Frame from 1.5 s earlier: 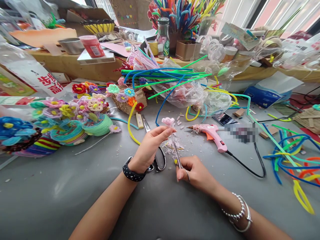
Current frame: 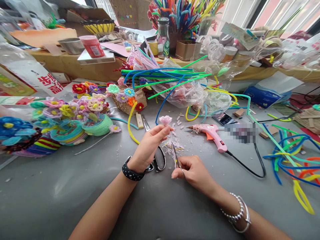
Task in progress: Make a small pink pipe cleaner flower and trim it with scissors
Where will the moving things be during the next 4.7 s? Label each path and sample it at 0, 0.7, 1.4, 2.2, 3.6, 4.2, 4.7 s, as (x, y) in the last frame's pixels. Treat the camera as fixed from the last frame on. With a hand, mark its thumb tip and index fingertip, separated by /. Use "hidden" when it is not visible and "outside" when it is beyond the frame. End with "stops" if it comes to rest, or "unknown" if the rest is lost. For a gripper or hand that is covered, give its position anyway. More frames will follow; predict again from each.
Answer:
small pink pipe cleaner flower: (166, 121) (166, 121) (165, 121) (167, 121) (169, 123) (181, 122) (189, 127)
small metal scissors: (177, 159) (176, 159) (177, 158) (176, 158) (190, 149) (187, 150) (184, 152)
left hand: (169, 129)/(171, 131) (170, 129)/(171, 131) (169, 129)/(171, 132) (170, 129)/(173, 130) (173, 130)/(173, 135) (181, 142)/(179, 141) (184, 146)/(175, 139)
right hand: (168, 172)/(187, 174) (169, 171)/(182, 178) (171, 170)/(182, 178) (170, 170)/(181, 179) (175, 161)/(181, 166) (179, 160)/(185, 168) (180, 165)/(185, 169)

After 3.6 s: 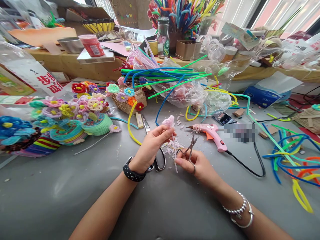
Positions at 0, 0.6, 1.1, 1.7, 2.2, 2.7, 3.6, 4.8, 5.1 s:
small pink pipe cleaner flower: (169, 123) (181, 122) (189, 126) (183, 126) (180, 127) (180, 127) (183, 127) (189, 129) (187, 129)
left hand: (173, 130)/(174, 135) (182, 141)/(179, 141) (184, 146)/(175, 139) (186, 148)/(174, 142) stops
right hand: (175, 160)/(182, 166) (179, 160)/(185, 167) (180, 164)/(185, 169) (179, 164)/(191, 168) (178, 164)/(192, 167) (177, 162)/(192, 166) (180, 163)/(190, 170) (183, 164)/(191, 167) (180, 160)/(192, 168)

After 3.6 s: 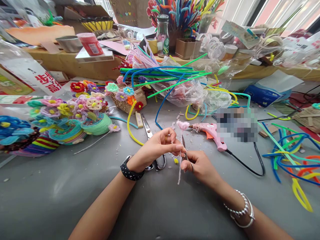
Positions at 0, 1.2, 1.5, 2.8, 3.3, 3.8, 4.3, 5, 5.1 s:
small pink pipe cleaner flower: (183, 126) (189, 129) (187, 128) (185, 125) (188, 123) (191, 125) (186, 123) stops
left hand: (183, 147)/(172, 142) (184, 149)/(172, 142) (184, 148)/(171, 142) (182, 146)/(170, 139) (184, 150)/(180, 147) (185, 151)/(184, 152) (185, 150)/(184, 152) (185, 151)/(181, 153) (186, 152)/(182, 154)
right hand: (180, 162)/(190, 169) (182, 163)/(191, 166) (180, 160)/(192, 167) (185, 170)/(188, 173) (181, 162)/(193, 165) (188, 163)/(182, 170) (180, 163)/(184, 167) (181, 166)/(187, 168) (182, 167)/(184, 168)

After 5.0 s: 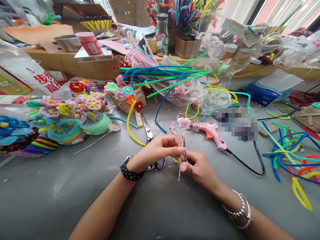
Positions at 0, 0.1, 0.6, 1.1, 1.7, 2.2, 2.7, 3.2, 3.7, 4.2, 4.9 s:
small pink pipe cleaner flower: (184, 124) (186, 125) (183, 124) (189, 124) (185, 124) (190, 125) (186, 125) (180, 125) (181, 119) (168, 116) (169, 121)
small metal scissors: (185, 151) (185, 151) (185, 150) (186, 149) (186, 150) (187, 152) (186, 152) (184, 151) (188, 147) (194, 146) (181, 159)
left hand: (185, 151)/(181, 153) (186, 152)/(182, 154) (186, 152)/(182, 154) (185, 150)/(183, 153) (185, 149)/(184, 157) (186, 150)/(182, 154) (186, 151)/(182, 154) (185, 151)/(182, 157) (182, 144)/(182, 150) (175, 134)/(179, 136) (178, 137)/(182, 141)
right hand: (181, 165)/(187, 167) (182, 166)/(184, 168) (180, 165)/(186, 168) (184, 163)/(185, 168) (180, 164)/(188, 167) (189, 165)/(185, 171) (184, 166)/(187, 169) (181, 169)/(187, 169) (190, 161)/(185, 169) (178, 158)/(184, 164) (179, 175)/(186, 177)

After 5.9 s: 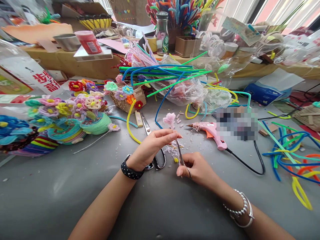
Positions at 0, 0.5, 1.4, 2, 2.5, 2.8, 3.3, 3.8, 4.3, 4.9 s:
small pink pipe cleaner flower: (170, 120) (164, 116) (166, 116) (166, 115) (165, 114) (162, 114) (160, 112) (159, 112) (155, 110) (164, 114)
left hand: (178, 135)/(181, 139) (173, 130)/(176, 133) (176, 134)/(178, 134) (174, 132)/(175, 135) (173, 130)/(174, 133) (171, 128)/(172, 132) (170, 127)/(171, 132) (170, 127)/(170, 131) (166, 124)/(166, 127) (174, 130)/(174, 134)
right hand: (175, 171)/(189, 173) (180, 170)/(189, 172) (176, 169)/(190, 172) (183, 177)/(187, 179) (177, 174)/(190, 176) (176, 169)/(189, 177) (182, 174)/(188, 177) (175, 173)/(192, 173) (178, 166)/(188, 174) (178, 176)/(189, 176)

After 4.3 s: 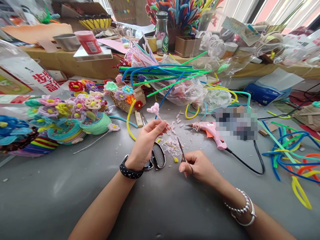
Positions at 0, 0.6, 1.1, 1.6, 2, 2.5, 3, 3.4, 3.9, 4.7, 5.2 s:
small pink pipe cleaner flower: (154, 110) (164, 114) (162, 112) (159, 112) (160, 112) (157, 110) (159, 109) (156, 108) (159, 107) (150, 107) (155, 108)
small metal scissors: (182, 153) (180, 158) (179, 155) (180, 154) (180, 154) (184, 152) (180, 160) (180, 156) (180, 160) (181, 155) (181, 157)
left hand: (166, 124)/(166, 127) (174, 129)/(174, 134) (175, 133)/(173, 130) (174, 132)/(172, 130) (174, 132)/(172, 129) (172, 129)/(171, 127) (171, 128)/(170, 126) (168, 126)/(168, 125) (169, 126)/(168, 126) (164, 123)/(162, 123) (167, 125)/(166, 126)
right hand: (178, 165)/(188, 174) (178, 176)/(189, 175) (177, 171)/(187, 175) (174, 166)/(186, 173) (177, 169)/(188, 174) (182, 166)/(186, 173) (176, 180)/(188, 176) (179, 173)/(189, 173) (181, 178)/(187, 179) (175, 167)/(188, 175) (181, 174)/(188, 176)

